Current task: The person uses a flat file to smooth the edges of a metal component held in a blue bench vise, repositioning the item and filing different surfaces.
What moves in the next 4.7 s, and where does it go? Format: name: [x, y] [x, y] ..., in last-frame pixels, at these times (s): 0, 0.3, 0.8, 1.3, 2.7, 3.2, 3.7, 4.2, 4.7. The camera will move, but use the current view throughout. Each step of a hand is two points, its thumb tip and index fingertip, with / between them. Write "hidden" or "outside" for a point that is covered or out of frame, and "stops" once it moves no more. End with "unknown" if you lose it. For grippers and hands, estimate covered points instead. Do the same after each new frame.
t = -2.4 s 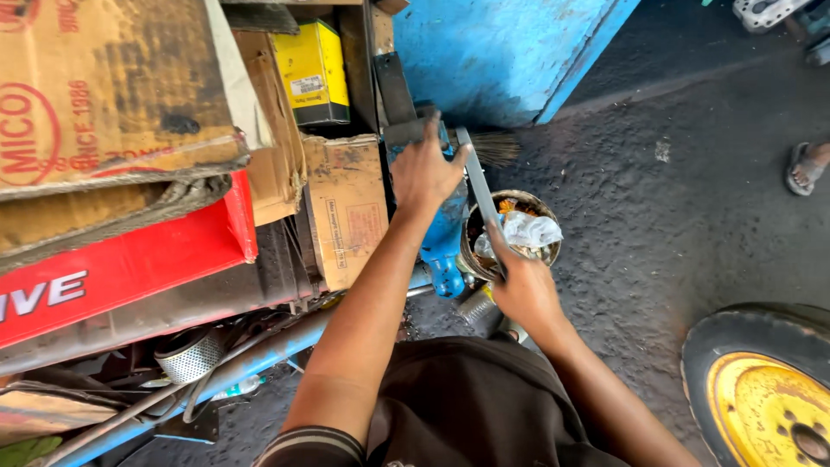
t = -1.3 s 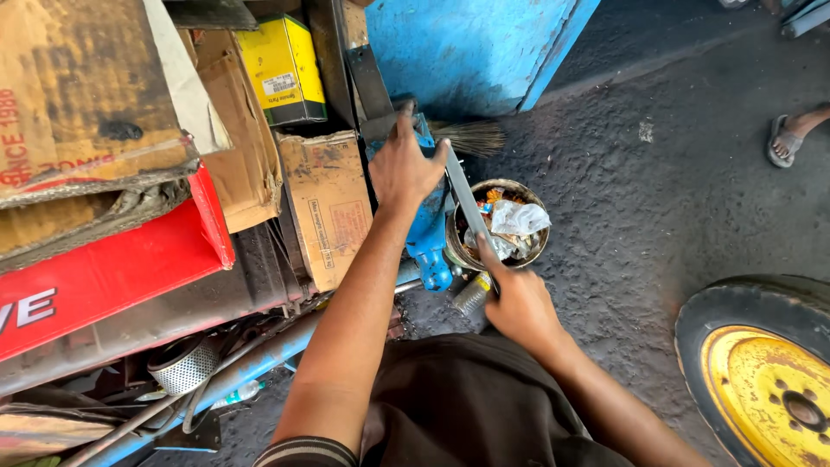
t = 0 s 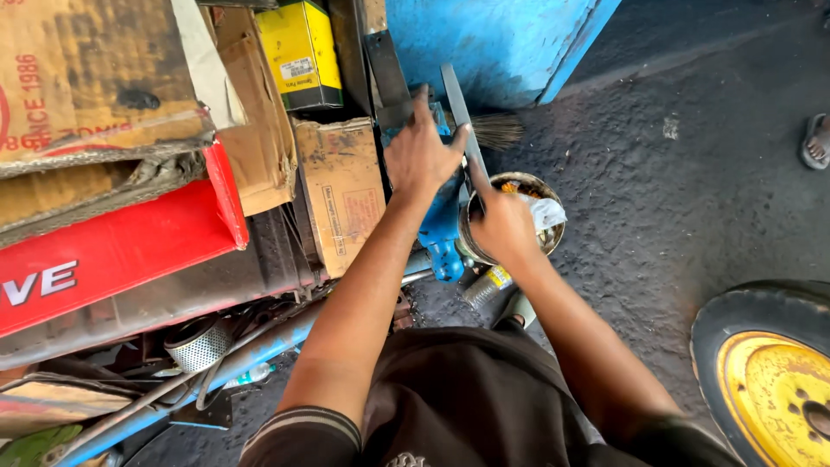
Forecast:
flat metal file with dark handle: [467, 135] [481, 171] [474, 138] [466, 119] [485, 207] [480, 191] [474, 154] [462, 120] [461, 121]
right hand: [482, 216]/[475, 157] [505, 265]/[490, 198] [489, 217]/[480, 153] [485, 199]/[474, 135] [503, 293]/[492, 232] [496, 282]/[489, 221] [493, 249]/[484, 190] [480, 209]/[472, 148] [477, 206]/[468, 142]

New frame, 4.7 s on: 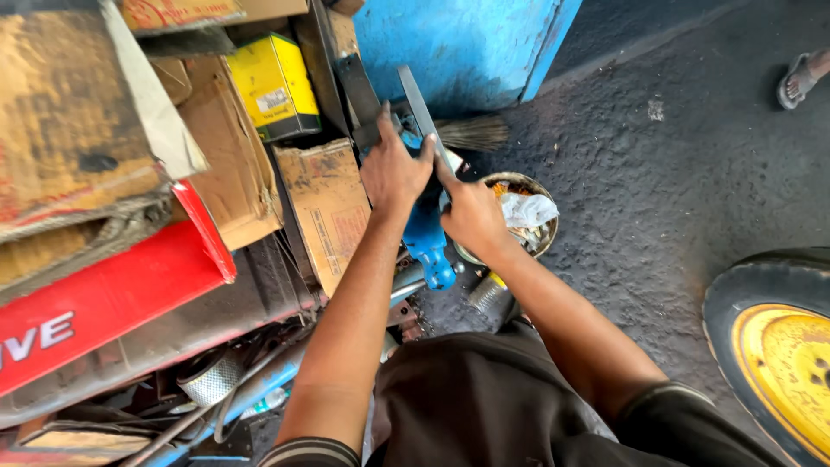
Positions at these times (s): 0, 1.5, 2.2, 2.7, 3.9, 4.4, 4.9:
flat metal file with dark handle: [428, 130] [451, 185] [414, 130] [418, 131] [420, 127] [432, 141] [436, 162]
left hand: [435, 134]/[379, 94] [429, 145]/[384, 105] [409, 145]/[400, 132] [402, 152]/[397, 138] [403, 152]/[384, 124] stops
right hand: [455, 209]/[437, 149] [496, 263]/[467, 204] [445, 206]/[425, 146] [453, 209]/[433, 151] [450, 206]/[435, 152] [463, 211]/[441, 156] [463, 229]/[446, 173]

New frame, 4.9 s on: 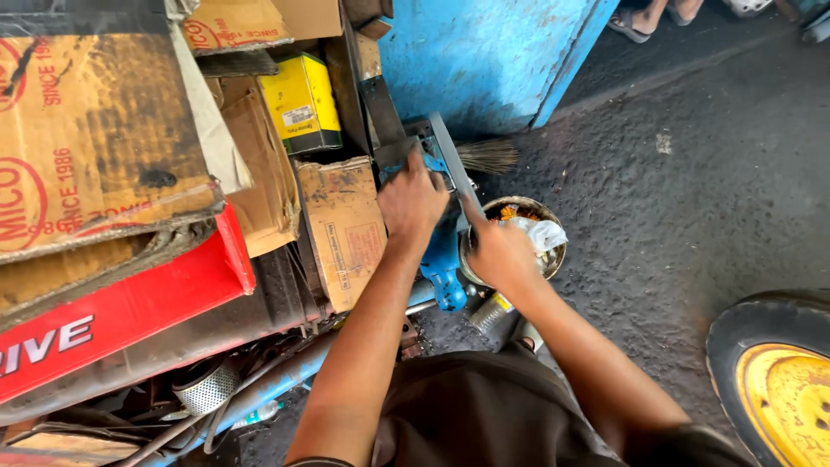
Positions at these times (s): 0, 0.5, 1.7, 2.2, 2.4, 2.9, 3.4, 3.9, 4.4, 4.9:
flat metal file with dark handle: [462, 180] [462, 191] [449, 154] [450, 163] [460, 186] [454, 157] [452, 144] [449, 146] [450, 142] [453, 153]
left hand: [432, 172]/[413, 142] [430, 170]/[412, 151] [427, 167]/[422, 165] [426, 167]/[421, 162] [426, 166]/[420, 158] [427, 167]/[416, 151] stops
right hand: [484, 248]/[471, 191] [493, 261]/[474, 210] [472, 234]/[458, 179] [469, 234]/[456, 178] [476, 262]/[468, 212] [474, 223]/[458, 167] [471, 223]/[458, 166] [462, 224]/[454, 165] [470, 226]/[457, 168] [473, 227]/[459, 167]

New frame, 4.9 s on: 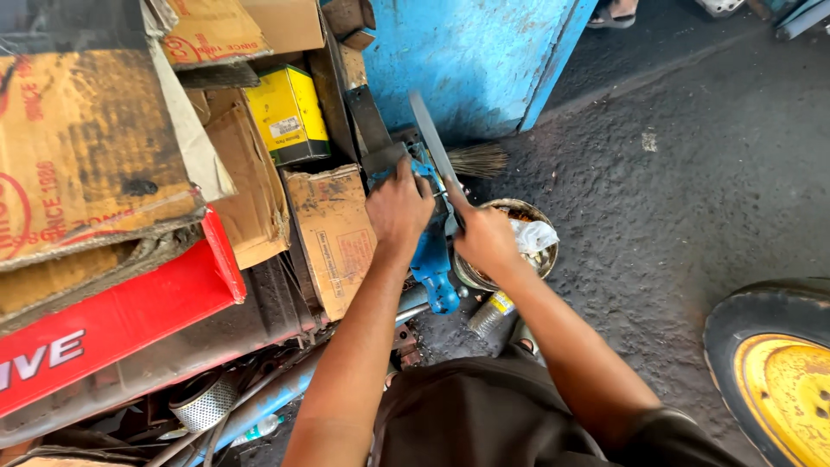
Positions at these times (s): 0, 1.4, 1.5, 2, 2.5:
flat metal file with dark handle: [441, 158] [451, 175] [439, 150] [442, 157] [534, 277]
left hand: [417, 175]/[405, 156] [415, 168]/[389, 144] [414, 170]/[392, 144] [419, 176]/[411, 144] [448, 200]/[454, 181]
right hand: [465, 229]/[448, 171] [473, 236]/[455, 179] [469, 224]/[450, 167] [467, 218]/[447, 162] [536, 320]/[537, 286]

